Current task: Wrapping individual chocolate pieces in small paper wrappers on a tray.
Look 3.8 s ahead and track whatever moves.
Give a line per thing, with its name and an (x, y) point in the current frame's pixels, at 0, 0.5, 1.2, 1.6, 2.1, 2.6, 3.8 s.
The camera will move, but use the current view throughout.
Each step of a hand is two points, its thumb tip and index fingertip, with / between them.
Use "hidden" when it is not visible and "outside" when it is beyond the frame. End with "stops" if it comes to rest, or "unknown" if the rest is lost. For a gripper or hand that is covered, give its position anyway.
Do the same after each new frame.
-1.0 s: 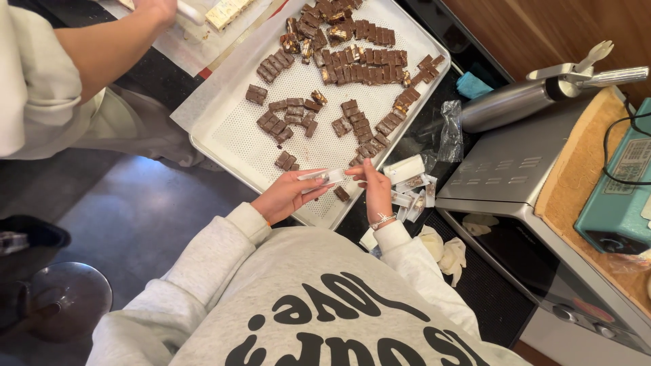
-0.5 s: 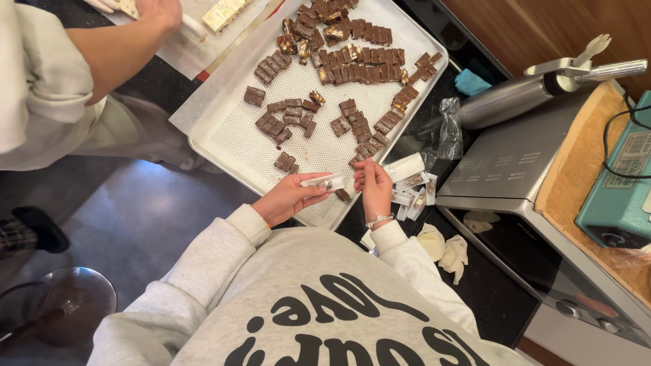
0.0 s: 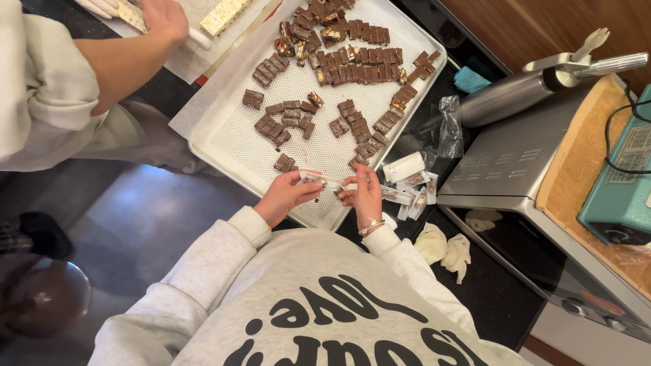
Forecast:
chocolate piece in translucent wrapper: (321, 182) (371, 192) (400, 196) stops
empty white paper wrapper: hidden hidden (380, 231) (378, 233) (386, 237) (360, 205) (342, 211)
left hand: (323, 185)/(322, 175) (340, 195)/(339, 195) (356, 206)/(359, 203) (359, 210)/(361, 207) (371, 232)/(372, 220) (369, 211)/(370, 199) (352, 211)/(346, 213)
right hand: (362, 169)/(353, 166) (383, 181)/(382, 178) (378, 240)/(385, 215) (378, 243)/(396, 215) (397, 238)/(424, 212) (399, 220)/(420, 191) (378, 202)/(358, 202)

